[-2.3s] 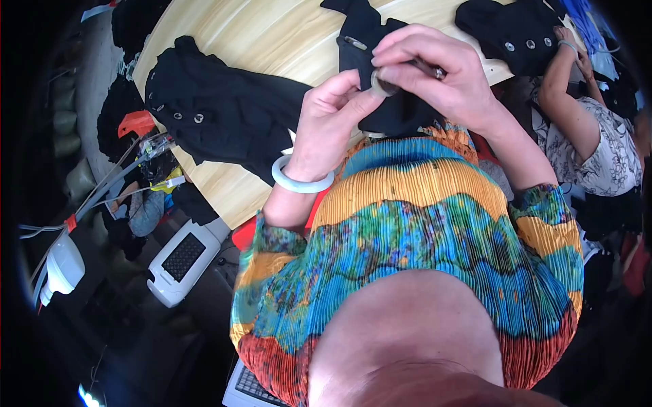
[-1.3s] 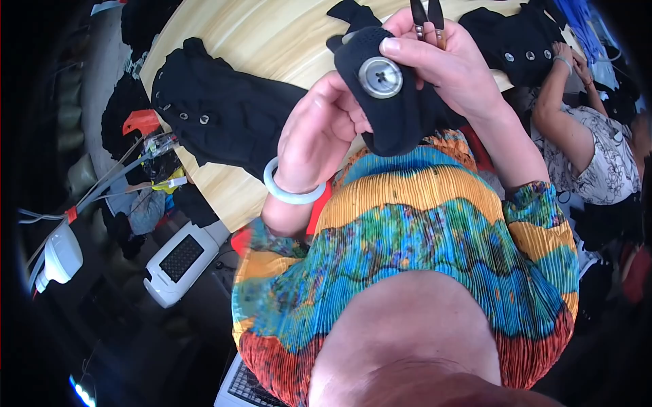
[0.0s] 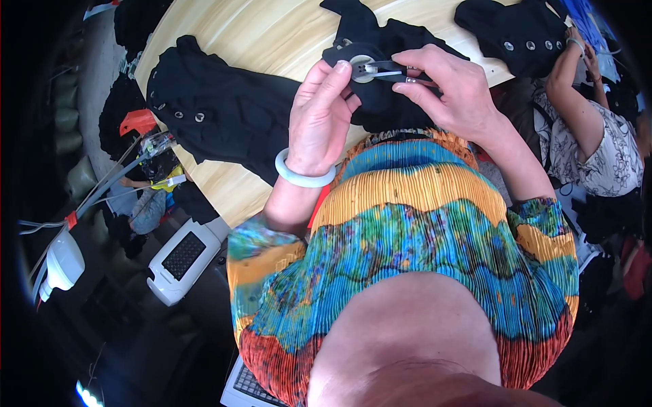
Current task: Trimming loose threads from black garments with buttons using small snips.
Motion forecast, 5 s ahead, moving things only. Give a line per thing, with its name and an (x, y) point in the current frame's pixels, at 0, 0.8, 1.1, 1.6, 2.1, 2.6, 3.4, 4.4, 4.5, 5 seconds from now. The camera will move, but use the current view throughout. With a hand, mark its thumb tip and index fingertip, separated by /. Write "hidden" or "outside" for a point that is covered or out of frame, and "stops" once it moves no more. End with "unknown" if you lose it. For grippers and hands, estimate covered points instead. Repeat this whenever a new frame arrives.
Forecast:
black buttoned garment: (385, 81) (389, 82) (392, 86) (384, 82) (382, 82) (370, 62) (190, 147) (367, 71) (375, 79) (377, 76)
small thread snips: (397, 73) (411, 58) (408, 54) (400, 53) (394, 48) (388, 52) (351, 14) outside (408, 5) (434, 26)
left hand: (338, 64)/(344, 67) (334, 58)/(354, 52) (340, 57)/(358, 53) (323, 69)/(360, 49) (310, 49)/(344, 32) (250, 15)/outside (70, 252)/(38, 179) (273, 52)/(312, 32) (298, 53)/(337, 38) (295, 51)/(324, 39)
right hand: (404, 85)/(404, 59) (404, 67)/(408, 50) (390, 72)/(393, 43) (377, 82)/(374, 47) (375, 74)/(379, 35) (357, 72)/(375, 43) (304, 59)/(304, 29) (402, 11)/(407, 31) (404, 17)/(411, 37) (407, 38)/(401, 29)

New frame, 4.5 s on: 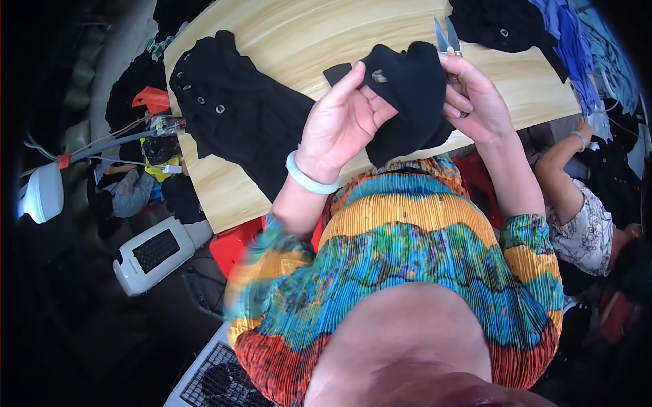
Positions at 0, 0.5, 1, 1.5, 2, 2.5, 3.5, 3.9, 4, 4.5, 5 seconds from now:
black buttoned garment: (410, 100) (407, 101) (411, 102) (416, 104) (427, 114) (460, 98) (484, 152) (485, 148) (486, 149) (494, 97) (464, 64)
small thread snips: (449, 46) (460, 69) (446, 73) (460, 75) (470, 80) (453, 96) (528, 94) (526, 82) (528, 80) (564, 86) (514, 107)
left hand: (350, 62)/(385, 59) (346, 60)/(372, 59) (373, 57)/(398, 58) (379, 87)/(409, 67) (386, 103)/(411, 73) (406, 69)/(432, 59) (475, 74)/(495, 67) (475, 67)/(494, 61) (479, 68)/(496, 59) (482, 74)/(501, 60) (454, 87)/(458, 31)
right hand: (444, 54)/(446, 71) (438, 75)/(433, 68) (429, 76)/(429, 63) (438, 83)/(432, 74) (442, 93)/(438, 80) (445, 96)/(450, 73) (526, 104)/(531, 95) (528, 93)/(537, 85) (531, 92)/(539, 84) (544, 70)/(555, 60) (503, 118)/(515, 88)

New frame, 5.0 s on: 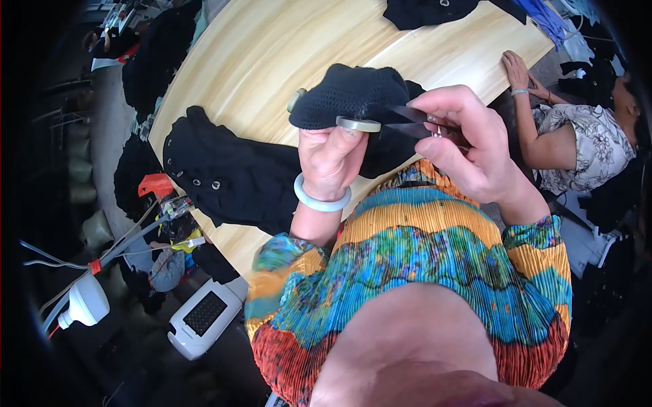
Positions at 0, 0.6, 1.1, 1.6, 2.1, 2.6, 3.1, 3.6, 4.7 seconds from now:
black buttoned garment: (359, 112) (366, 116) (373, 112) (364, 121) (429, 180) (437, 164) (419, 156) (413, 161) (397, 154)
small thread snips: (426, 124) (423, 123) (421, 123) (433, 111) (446, 121) (511, 99) (482, 94) (450, 100) (457, 116)
left hand: (353, 144)/(347, 75) (373, 143)/(371, 97) (377, 138)/(370, 90) (329, 117)/(350, 76) (407, 116)/(421, 98) (406, 91)/(424, 78) (368, 74)/(396, 66) (358, 83)/(387, 71) (339, 91)/(367, 81)

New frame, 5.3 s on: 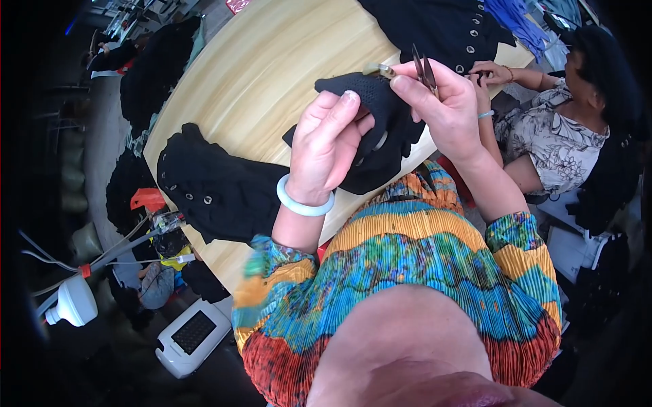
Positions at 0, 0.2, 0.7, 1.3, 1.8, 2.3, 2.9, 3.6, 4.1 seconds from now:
black buttoned garment: (377, 132) (380, 128) (351, 131) (364, 130) (363, 134) (357, 157) (347, 148) (342, 144) (329, 135)
small thread snips: (426, 74) (427, 68) (383, 102) (423, 51) (406, 57) (390, 132) (414, 94) (399, 117) (369, 148)
left hand: (347, 91)/(358, 96) (339, 85)/(356, 83) (278, 71)/(297, 55) (295, 105)/(327, 91) (304, 123)/(336, 110) (320, 122)/(344, 102) (309, 159)/(320, 122) (310, 162)/(318, 123) (303, 166)/(307, 123)
right hand: (396, 83)/(389, 72) (397, 77)/(390, 68) (363, 114)/(363, 103) (394, 67)/(389, 56) (385, 67)/(379, 54) (375, 127)/(356, 106) (382, 108)/(380, 94) (367, 120)/(360, 101) (372, 165)/(366, 130)

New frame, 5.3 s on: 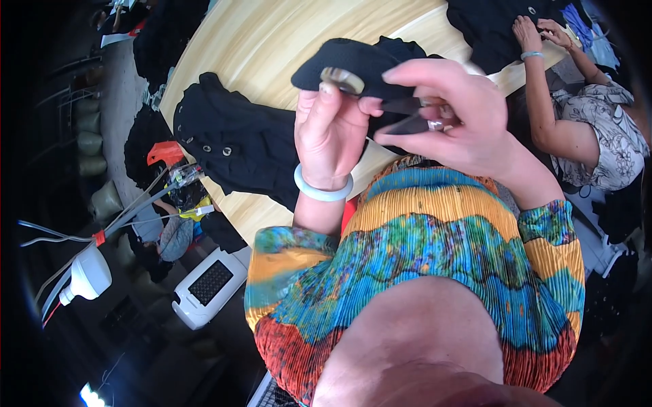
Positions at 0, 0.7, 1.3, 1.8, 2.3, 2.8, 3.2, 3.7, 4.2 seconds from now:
black buttoned garment: (367, 81) (401, 94) (391, 93) (399, 98) (394, 98) (392, 87) (377, 79) stops
small thread snips: (420, 115) (435, 55) (423, 33) (425, 48) (424, 86) (483, 48) (476, 108) (442, 78) (429, 109)
left hand: (322, 89)/(332, 64) (355, 63)/(369, 71) (293, 54)/(327, 31) (356, 74)/(375, 67) (355, 74)/(373, 79) (350, 105)/(363, 77) (360, 112)/(350, 56) (367, 104)/(369, 65) (363, 119)/(352, 63)
right hand: (396, 133)/(397, 83) (409, 67)/(398, 41) (416, 45)/(394, 46) (402, 77)/(391, 51) (412, 85)/(395, 62) (439, 45)/(435, 19) (433, 107)/(421, 72) (424, 70)/(419, 52) (430, 121)/(432, 91)

